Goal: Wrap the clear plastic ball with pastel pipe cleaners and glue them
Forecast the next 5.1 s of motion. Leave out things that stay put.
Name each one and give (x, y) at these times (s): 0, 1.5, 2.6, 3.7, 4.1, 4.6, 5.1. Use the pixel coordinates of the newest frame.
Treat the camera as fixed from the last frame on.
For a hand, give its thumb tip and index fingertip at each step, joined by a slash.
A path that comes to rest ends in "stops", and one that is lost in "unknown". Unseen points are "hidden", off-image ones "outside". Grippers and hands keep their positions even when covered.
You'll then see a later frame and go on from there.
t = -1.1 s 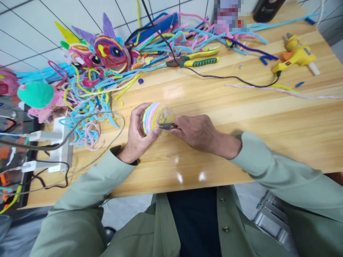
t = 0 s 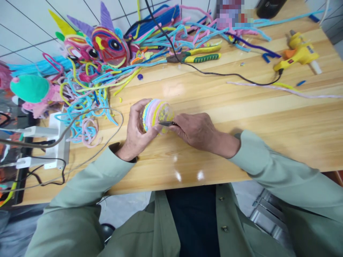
small black thread snips: (168, 124) (187, 114) (185, 113) (183, 115) (183, 119) (187, 119) (192, 120)
right hand: (168, 127)/(172, 124) (183, 113)/(185, 114) (180, 115)/(186, 118) (174, 117)/(183, 120) (175, 115)/(180, 115) (177, 111)/(186, 114) (187, 97)/(182, 108)

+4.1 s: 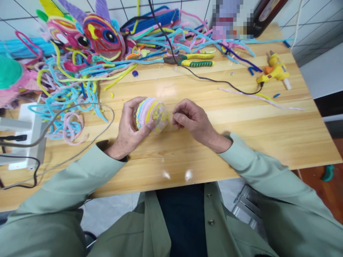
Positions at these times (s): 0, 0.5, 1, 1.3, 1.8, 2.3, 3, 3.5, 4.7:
clear plastic ball wrapped in pastel pipe cleaners: (152, 116) (152, 116) (152, 116) (152, 116) (152, 115) (152, 116) (144, 110) (149, 115) (153, 117)
small black thread snips: (178, 119) (182, 120) (187, 120) (188, 122) (191, 120) (188, 114) (184, 109) (173, 129) (171, 132)
left hand: (155, 125)/(144, 101) (155, 126)/(144, 101) (155, 125)/(144, 100) (156, 124)/(144, 101) (156, 125)/(146, 101) (156, 126)/(144, 100) (135, 93)/(141, 98) (142, 102)/(142, 105) (148, 109)/(145, 106)
right hand: (171, 115)/(176, 115) (173, 111)/(181, 115) (184, 98)/(177, 109) (180, 100)/(181, 107) (182, 117)/(195, 114) (191, 115)/(191, 113) (171, 113)/(179, 109) (165, 128)/(156, 119) (168, 129)/(152, 121)

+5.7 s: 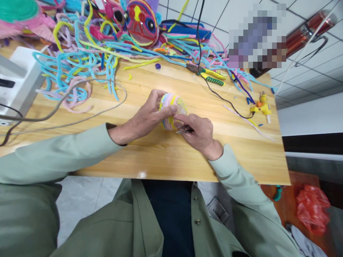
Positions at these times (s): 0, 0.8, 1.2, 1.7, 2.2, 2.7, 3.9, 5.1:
small black thread snips: (185, 129) (183, 133) (179, 136) (181, 135) (186, 132) (183, 132) (172, 139) (170, 137)
left hand: (177, 107)/(168, 99) (176, 112)/(168, 101) (172, 115)/(166, 101) (171, 114)/(166, 100) (173, 111)/(166, 99) (175, 111)/(166, 100) (172, 120)/(167, 99) (172, 117)/(165, 97)
right hand: (177, 122)/(173, 119) (180, 126)/(171, 124) (178, 127)/(167, 126) (180, 128)/(168, 125) (176, 126)/(170, 122) (174, 127)/(170, 122) (175, 130)/(164, 127) (173, 127)/(164, 125)

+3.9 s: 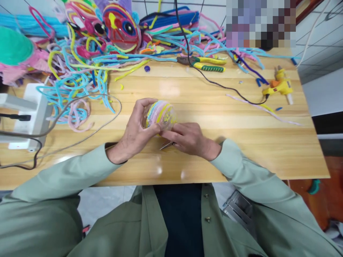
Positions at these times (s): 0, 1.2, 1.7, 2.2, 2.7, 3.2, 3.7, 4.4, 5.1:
clear plastic ball wrapped in pastel pipe cleaners: (161, 117) (160, 114) (160, 113) (161, 114) (163, 111) (162, 111) (161, 111) (162, 111) (155, 107)
small black thread snips: (169, 144) (165, 141) (173, 132) (178, 132) (185, 126) (185, 125) (188, 123) (206, 100) (197, 100)
left hand: (164, 125)/(157, 103) (163, 122)/(155, 102) (163, 116)/(154, 99) (165, 113)/(155, 101) (167, 109)/(157, 99) (168, 110)/(157, 101) (167, 108)/(157, 101) (154, 95)/(162, 101) (143, 90)/(156, 94)
right hand: (171, 133)/(158, 133) (168, 132)/(158, 131) (172, 127)/(162, 122) (171, 127)/(164, 124) (168, 126)/(167, 123) (170, 126)/(164, 122) (172, 124)/(163, 122) (186, 105)/(183, 102) (188, 102)/(188, 100)

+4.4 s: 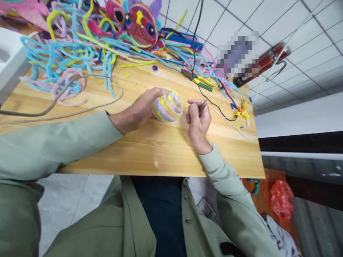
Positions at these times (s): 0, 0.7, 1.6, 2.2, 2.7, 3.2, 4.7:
clear plastic ball wrapped in pastel pipe cleaners: (168, 106) (164, 100) (173, 98) (172, 97) (172, 97) (174, 96) (173, 93)
small black thread snips: (203, 106) (192, 107) (199, 113) stops
left hand: (165, 90)/(170, 97) (159, 83)/(168, 89) (165, 85)/(172, 85) unknown
right hand: (193, 104)/(187, 103) (187, 106)/(185, 105) (173, 109)/(171, 99) (174, 109)/(168, 99) (175, 109)/(170, 98) (178, 109)/(173, 98) (179, 114)/(174, 105)

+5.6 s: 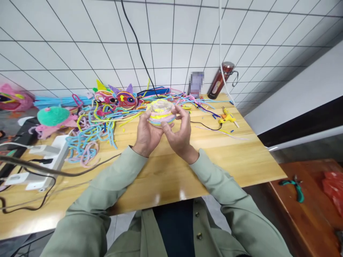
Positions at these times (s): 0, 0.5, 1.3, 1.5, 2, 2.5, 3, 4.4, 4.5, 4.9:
clear plastic ball wrapped in pastel pipe cleaners: (161, 114) (160, 106) (161, 105) (160, 106) (161, 106) (162, 108) (163, 106) (153, 102) (160, 104) (160, 104)
left hand: (152, 109)/(160, 106) (154, 104)/(161, 99) (148, 101)/(161, 96) (151, 102)/(160, 93) (160, 107)/(160, 94) (166, 109)/(161, 97) (159, 106)/(162, 94) unknown
right hand: (164, 121)/(174, 104) (166, 108)/(174, 96) (163, 111)/(172, 91) (164, 111)/(171, 92) (165, 110)/(173, 91) (165, 108)/(172, 90) (165, 107)/(174, 93) (157, 105)/(159, 94) (164, 104)/(162, 96) (174, 104)/(167, 97)

